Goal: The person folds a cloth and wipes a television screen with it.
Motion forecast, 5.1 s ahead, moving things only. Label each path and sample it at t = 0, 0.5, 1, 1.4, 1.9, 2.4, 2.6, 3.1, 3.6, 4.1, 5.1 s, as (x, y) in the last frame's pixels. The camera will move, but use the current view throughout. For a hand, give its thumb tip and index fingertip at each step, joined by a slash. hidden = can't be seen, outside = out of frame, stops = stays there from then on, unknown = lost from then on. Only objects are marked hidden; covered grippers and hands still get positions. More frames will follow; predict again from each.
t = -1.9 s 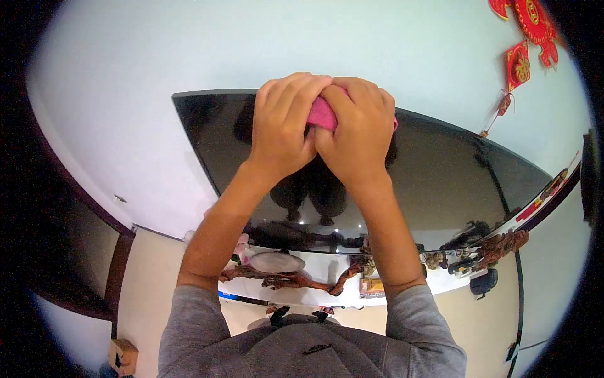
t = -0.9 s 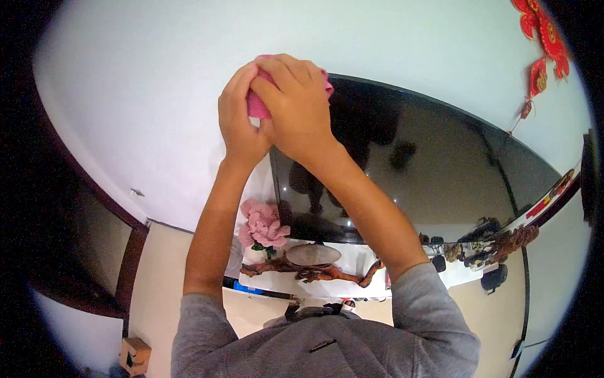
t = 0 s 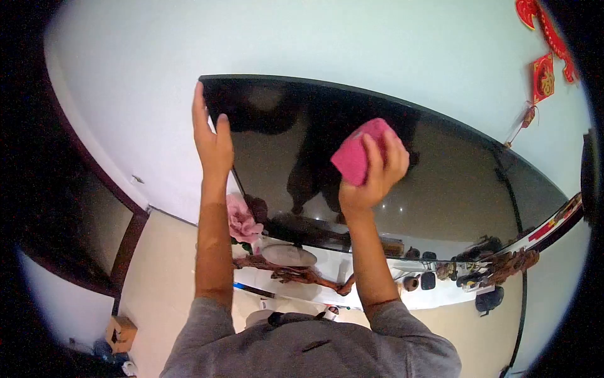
pink cloth: (363, 151) (227, 105) (234, 124) (244, 136) (247, 129) (255, 120) (303, 121) (337, 121) (372, 132) (323, 133) (222, 125)
left hand: (222, 116)/(202, 83) (218, 138)/(209, 101) (214, 127)/(198, 84) (210, 120)/(204, 75) (220, 137)/(203, 91) (232, 135)/(214, 93) (233, 133)/(215, 94) (229, 126)/(212, 90) (235, 122)/(212, 90) (232, 133)/(213, 96) (221, 145)/(217, 109)
right hand: (352, 156)/(365, 136) (217, 111)/(211, 96) (225, 132)/(221, 121) (236, 142)/(228, 127) (242, 134)/(244, 115) (246, 122)/(250, 104) (292, 118)/(300, 103) (330, 120)/(341, 104) (356, 129)/(375, 114) (317, 136)/(325, 114) (211, 132)/(206, 118)

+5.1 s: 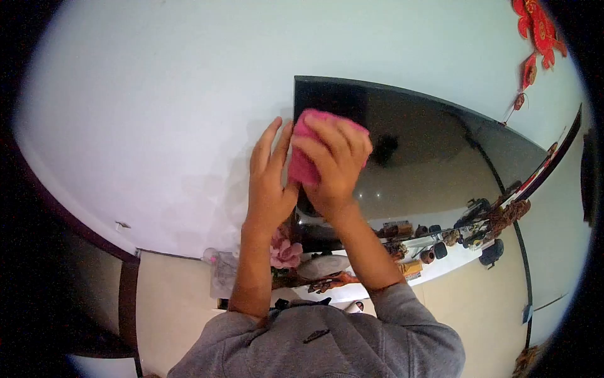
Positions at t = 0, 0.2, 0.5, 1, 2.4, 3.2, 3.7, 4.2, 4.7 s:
pink cloth: (323, 145) (324, 129) (319, 130) (305, 110) (384, 168) (409, 163) (350, 178) (349, 176) (430, 162)
left hand: (293, 169)/(289, 123) (295, 171)/(288, 124) (297, 172)/(289, 130) (290, 176)/(284, 141) (321, 172)/(293, 129) (322, 172)/(292, 129) (305, 182)/(289, 142) (311, 182)/(292, 146) (373, 185)/(371, 158)
right hand: (299, 155)/(299, 137) (297, 141)/(298, 122) (296, 145)/(299, 122) (286, 124)/(283, 102) (366, 183)/(387, 155) (393, 164)/(410, 153) (328, 185)/(334, 172) (331, 182)/(333, 173) (420, 166)/(432, 155)

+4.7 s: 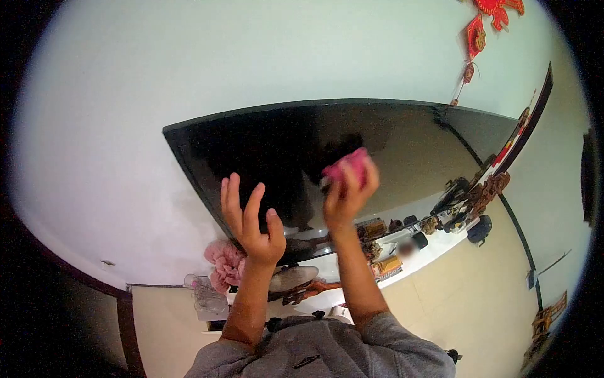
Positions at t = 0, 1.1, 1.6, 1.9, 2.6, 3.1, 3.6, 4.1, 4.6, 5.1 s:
pink cloth: (346, 168) (395, 129) (323, 160) (265, 158) (183, 161) (190, 167) (196, 163) (335, 147) (413, 129) (379, 134)
left hand: (268, 208)/(258, 183) (295, 182)/(283, 160) (219, 197)/(193, 179) (211, 208)/(189, 180) (219, 218)/(196, 183) (224, 217)/(197, 185) (224, 213)/(197, 185) (229, 214)/(212, 192) (293, 180)/(278, 158) (293, 173)/(273, 156)
right hand: (338, 174)/(345, 161) (379, 133)/(391, 112) (312, 169)/(313, 152) (263, 172)/(257, 154) (166, 176)/(159, 167) (191, 179)/(173, 172) (194, 182)/(178, 169) (323, 154)/(325, 140) (402, 128)/(418, 112) (366, 142)/(373, 121)

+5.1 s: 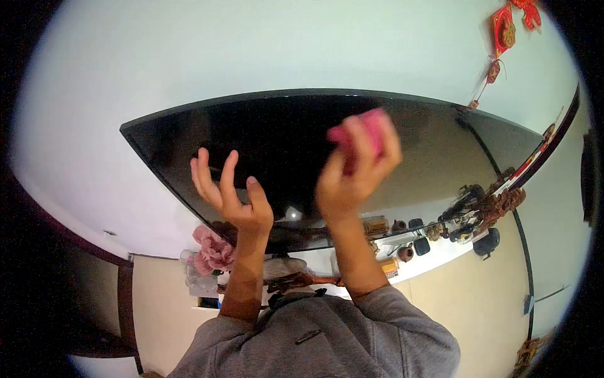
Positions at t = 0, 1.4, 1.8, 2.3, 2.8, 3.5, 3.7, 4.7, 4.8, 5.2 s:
pink cloth: (359, 135) (265, 199) (281, 171) (203, 201) (404, 143) (220, 186) (314, 171) (462, 123) (429, 115) (471, 114)
left hand: (251, 172)/(230, 152) (170, 211)/(157, 187) (182, 205)/(169, 181) (164, 201)/(166, 180) (191, 196)/(154, 175) (178, 205)/(154, 184) (218, 210)/(203, 191) (361, 162)/(360, 132) (355, 138)/(357, 100) (353, 130)/(370, 88)
right hand: (343, 143)/(348, 119) (266, 200)/(256, 190) (272, 177)/(269, 160) (203, 218)/(189, 208) (394, 142)/(404, 124) (206, 209)/(193, 201) (298, 188)/(298, 170) (447, 124)/(457, 113) (412, 123)/(417, 110) (472, 118)/(468, 101)

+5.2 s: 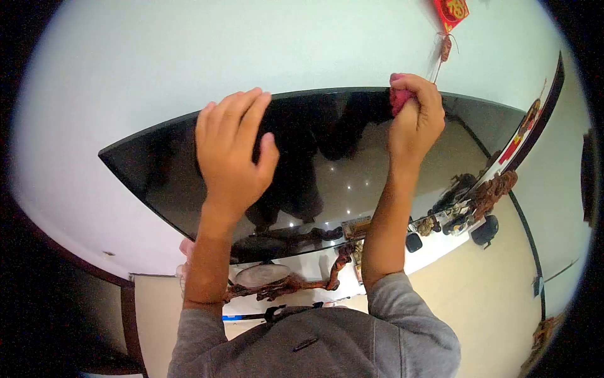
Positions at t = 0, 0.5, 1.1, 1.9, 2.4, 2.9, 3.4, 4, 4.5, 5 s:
pink cloth: (402, 95) (372, 93) (425, 126) (401, 144) (421, 119) (460, 115) (476, 120) (473, 116) (438, 137) (441, 118)
left hand: (262, 135)/(266, 95) (256, 130)/(250, 97) (335, 166)/(339, 135) (341, 186)/(335, 155) (361, 184)/(357, 147) (407, 152)/(426, 116) (428, 136)/(438, 106) (423, 150)/(426, 124) (410, 155)/(406, 134) (381, 173)/(372, 155)
right hand: (406, 99)/(395, 82) (378, 95)/(367, 84) (414, 135)/(423, 118) (393, 156)/(407, 135) (411, 127)/(429, 107) (451, 121)/(466, 105) (472, 127)/(482, 111) (466, 123)/(479, 104) (431, 149)/(439, 130) (435, 129)/(445, 106)

